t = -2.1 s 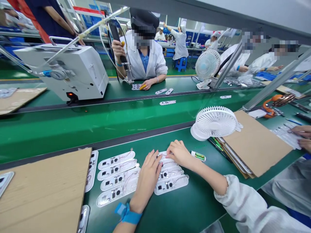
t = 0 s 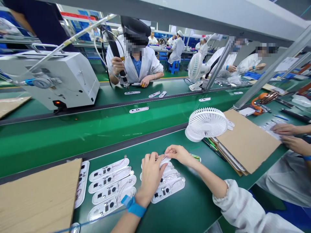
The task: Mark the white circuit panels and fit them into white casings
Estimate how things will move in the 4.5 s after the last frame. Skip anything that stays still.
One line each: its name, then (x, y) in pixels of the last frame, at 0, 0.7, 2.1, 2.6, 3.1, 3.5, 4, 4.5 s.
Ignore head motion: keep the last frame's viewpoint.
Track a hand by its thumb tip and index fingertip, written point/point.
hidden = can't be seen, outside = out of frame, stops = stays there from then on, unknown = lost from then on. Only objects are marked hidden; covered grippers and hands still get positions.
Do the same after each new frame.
thin green tool: hidden (204, 146) hidden (175, 149) (174, 149) stops
left hand: (162, 161)/(164, 157) (167, 154)/(167, 157) (164, 156)/(164, 158) (164, 156)/(164, 158) (163, 155)/(164, 157) (164, 155)/(164, 157) (163, 158)/(164, 155) (161, 161)/(164, 157)
right hand: (165, 155)/(165, 155) (197, 150)/(197, 152) unknown

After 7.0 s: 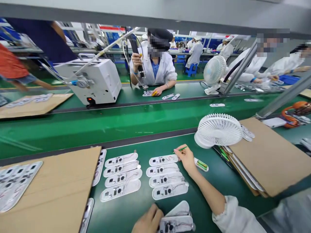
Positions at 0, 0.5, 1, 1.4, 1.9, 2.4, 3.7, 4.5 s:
thin green tool: (182, 149) (169, 147) (172, 146) (184, 143) (171, 156) (167, 160) (166, 159) (174, 155)
white oval circuit panel: hidden (170, 185) (170, 189) stops
white oval circuit panel: (176, 212) (176, 212) (173, 208) (172, 206) (171, 204) stops
white oval circuit panel: (164, 160) (159, 154) stops
white oval circuit panel: (163, 170) (163, 170) (163, 170) (163, 170) (163, 170) (157, 163) stops
right hand: (174, 150)/(177, 152) (163, 150)/(165, 150) (165, 147)/(168, 148) (179, 142)/(175, 143) (167, 160)/(167, 159) (165, 161)/(166, 161) (166, 161)/(166, 162) (170, 156)/(169, 156)

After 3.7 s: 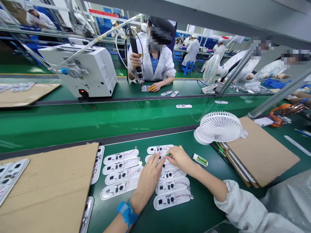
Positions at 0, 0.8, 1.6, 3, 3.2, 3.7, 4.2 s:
thin green tool: (167, 155) (175, 151) (179, 145) (174, 149) (174, 150) (184, 145) (174, 161)
left hand: (157, 166)/(165, 158) (168, 155)/(169, 154) (166, 153)/(168, 156) (164, 157)/(167, 153) (164, 158)/(167, 154) (163, 162)/(166, 157) (165, 169)/(168, 164)
right hand: (167, 157)/(167, 157) (171, 152)/(171, 152) (177, 143)/(174, 150) (171, 150)/(172, 153) (170, 151)/(172, 154) (178, 143)/(174, 146) (172, 165)/(171, 164)

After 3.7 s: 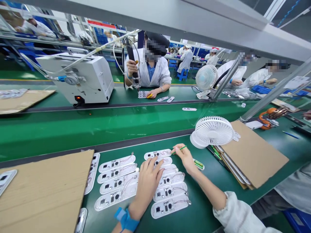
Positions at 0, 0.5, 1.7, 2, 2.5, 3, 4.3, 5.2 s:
thin green tool: (181, 149) (172, 166) (170, 168) (173, 168) (173, 168) (173, 169) (177, 164) (179, 159)
left hand: (161, 167)/(163, 162) (162, 175)/(166, 169) (159, 175)/(167, 168) (158, 176)/(167, 169) (158, 176)/(167, 169) (157, 176)/(167, 171) (161, 173)/(167, 169) (168, 166)/(170, 168)
right hand: (175, 148)/(172, 151) (169, 170)/(169, 169) (169, 168)/(169, 171) (170, 169)/(170, 172) (172, 169)/(170, 171) (171, 169)/(171, 171) (173, 165)/(172, 166) (176, 159)/(175, 160)

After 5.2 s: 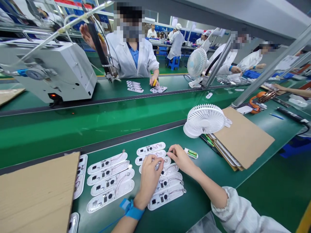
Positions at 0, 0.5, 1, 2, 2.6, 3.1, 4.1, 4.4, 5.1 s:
thin green tool: (173, 151) (171, 154) (172, 154) (170, 151) (170, 155) (169, 151) (174, 169) (178, 170) (176, 167)
left hand: (161, 160)/(164, 161) (162, 159)/(163, 162) (162, 159)/(163, 161) (160, 163)/(163, 158) (160, 163)/(162, 160) (158, 163)/(161, 161) (172, 196)/(167, 174) (169, 183)/(168, 171) (167, 182)/(169, 172)
right hand: (169, 152)/(169, 153) (170, 150)/(169, 155) (166, 157)/(167, 160) (166, 156)/(167, 157) (165, 156)/(166, 159) (164, 155)/(166, 156) (173, 169)/(171, 171) stops

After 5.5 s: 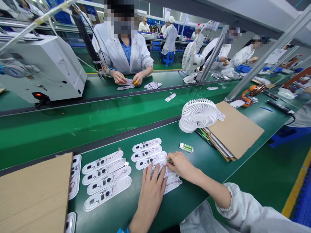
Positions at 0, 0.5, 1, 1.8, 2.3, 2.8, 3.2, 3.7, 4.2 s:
thin green tool: (170, 161) (175, 158) (175, 157) (179, 152) (174, 158) (169, 161) (170, 166) (172, 173) (172, 170)
left hand: (164, 177)/(166, 167) (163, 176)/(165, 167) (165, 162)/(166, 162) (161, 163)/(164, 163) (161, 162)/(163, 163) (160, 168)/(163, 163) (164, 193)/(166, 179) (164, 188)/(165, 173) (163, 187)/(166, 174)
right hand: (168, 163)/(167, 164) (170, 161)/(170, 162) (169, 159)/(168, 162) (175, 151)/(174, 158) (168, 159)/(169, 162) (167, 161)/(168, 164) (173, 167)/(171, 168) (169, 175)/(168, 176) (170, 173)/(169, 174)

